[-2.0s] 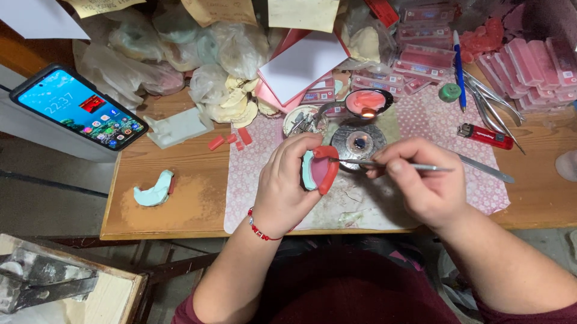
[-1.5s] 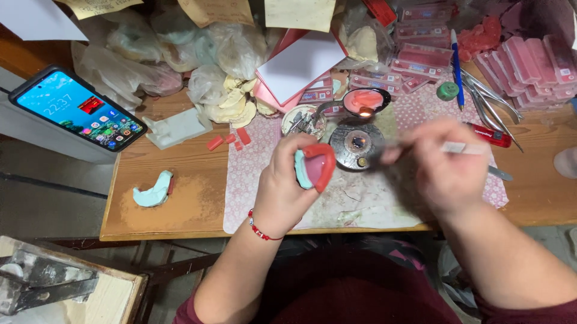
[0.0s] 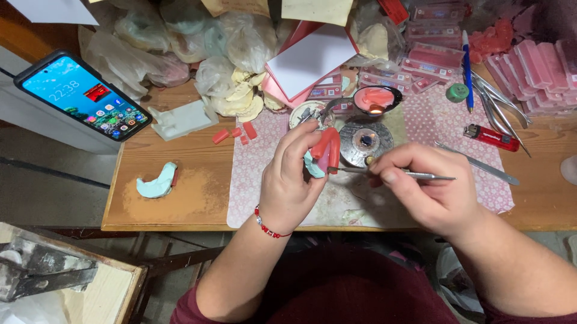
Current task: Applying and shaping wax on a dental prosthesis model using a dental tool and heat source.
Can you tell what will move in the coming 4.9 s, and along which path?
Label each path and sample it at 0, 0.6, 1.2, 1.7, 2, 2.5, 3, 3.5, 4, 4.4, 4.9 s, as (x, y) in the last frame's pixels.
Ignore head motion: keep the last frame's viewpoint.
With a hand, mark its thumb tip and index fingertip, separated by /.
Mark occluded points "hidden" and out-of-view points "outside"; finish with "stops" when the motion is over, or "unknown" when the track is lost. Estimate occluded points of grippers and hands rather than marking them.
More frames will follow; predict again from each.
dental model with red wax rim: (323, 153) (320, 152) (322, 154) (323, 153) (322, 153) (314, 151) (309, 150) (291, 153) (307, 165) (301, 170) (296, 170)
thin metal wax spatula: (397, 174) (439, 112) (397, 166) (392, 165) (391, 159) (449, 124) (442, 156) (427, 160) stops
left hand: (316, 166)/(316, 135) (322, 165)/(312, 133) (323, 164)/(315, 134) (319, 167)/(317, 134) (324, 167)/(315, 131) (330, 171)/(303, 127) (330, 174)/(299, 132) (310, 183)/(283, 137) (327, 197)/(300, 149) (325, 197)/(291, 155) (314, 200)/(287, 146)
right hand: (387, 167)/(379, 169) (452, 100)/(441, 105) (388, 161)/(378, 165) (386, 165)/(378, 167) (388, 159)/(380, 158) (455, 118)/(448, 120) (443, 175)/(435, 145) (461, 153)/(457, 147) (483, 176)/(472, 160) (484, 179)/(479, 165) (489, 167)/(485, 145)

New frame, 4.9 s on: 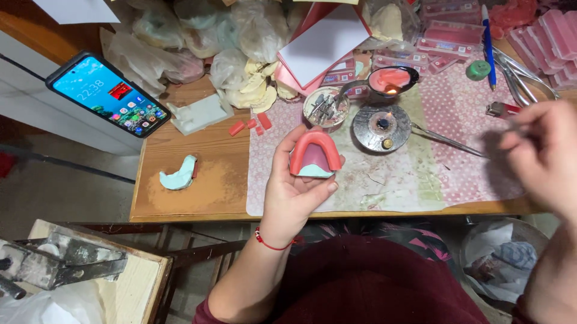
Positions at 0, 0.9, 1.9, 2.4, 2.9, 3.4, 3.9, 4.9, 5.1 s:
dental model with red wax rim: (315, 156) (320, 177) (322, 181) (320, 178) (319, 177) (317, 177) (312, 172) stops
flat metal scalpel: (516, 131) (343, 178) (350, 184) (342, 181) hidden hidden hidden hidden hidden
small red wax offcut: hidden (343, 185) (345, 191) (343, 186) (341, 186) (340, 186) (356, 177) (412, 73) (468, 20)
left hand: (334, 185)/(304, 133) (335, 206)/(316, 144) (328, 214)/(327, 151) (326, 210)/(322, 150) (325, 208)/(320, 151) (325, 205)/(316, 147) (325, 202)/(310, 145) (325, 201)/(308, 150) (324, 203)/(308, 149)
right hand: (518, 146)/(513, 124) (347, 196)/(378, 181) (345, 204)/(377, 182) (343, 196)/(374, 185) (342, 195)/(368, 189) (344, 193)/(358, 192) (357, 182)/(372, 185) (418, 82)/(444, 82) (468, 35)/(488, 51)

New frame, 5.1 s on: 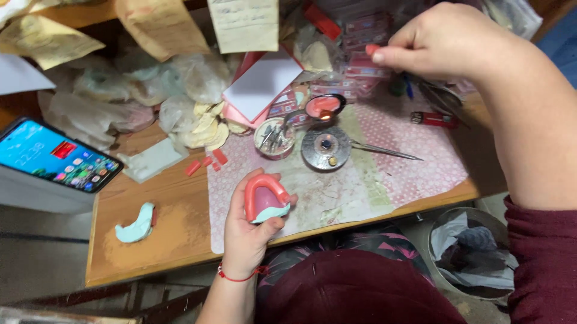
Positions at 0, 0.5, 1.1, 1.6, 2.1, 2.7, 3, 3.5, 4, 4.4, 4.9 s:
dental model with red wax rim: (267, 199) (270, 201) (267, 193) (287, 185) (272, 195) (256, 188) (257, 189) (260, 196) (263, 198) stops
flat metal scalpel: hidden hidden (379, 123) (322, 159) (308, 157) (291, 183) stops
left hand: (280, 222)/(260, 175) (283, 221)/(262, 175) (300, 211)/(258, 171) (309, 215)/(269, 165) (296, 210)/(261, 163) (282, 192)/(237, 160) (284, 193)/(240, 163) (282, 200)/(243, 171) (281, 202)/(244, 176) stops
right hand: (373, 61)/(394, 71) (397, 12)/(428, 5) (353, 136)/(354, 137) (305, 177)/(306, 181) (309, 169)/(295, 161) (300, 185)/(300, 193) (299, 184)/(302, 193) (297, 187)/(312, 199) stops

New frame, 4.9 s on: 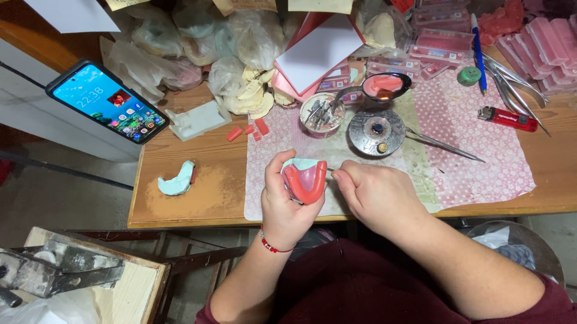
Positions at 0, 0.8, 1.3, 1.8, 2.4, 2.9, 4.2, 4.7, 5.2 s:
dental model with red wax rim: (305, 181) (299, 177) (300, 176) (304, 175) (303, 178) (302, 180) (298, 173) (306, 168) (307, 167)
flat metal scalpel: (331, 170) (341, 168) (354, 175) (339, 185) (407, 160) hidden (378, 167) (352, 171) (334, 163)
left hand: (320, 187)/(290, 154) (325, 189)/(292, 149) (325, 190)/(295, 148) (327, 191)/(300, 148) (329, 194)/(303, 150) (328, 195)/(303, 153) (313, 197)/(307, 140) (312, 191)/(316, 141) (308, 189)/(317, 145)
right hand: (339, 171)/(350, 185) (344, 175)/(337, 182) (330, 173)/(324, 164) (329, 171)/(325, 167) (409, 149)/(404, 138) (500, 70)/(507, 69) (384, 179)/(381, 163) (360, 177)/(351, 169) (350, 175)/(337, 170)

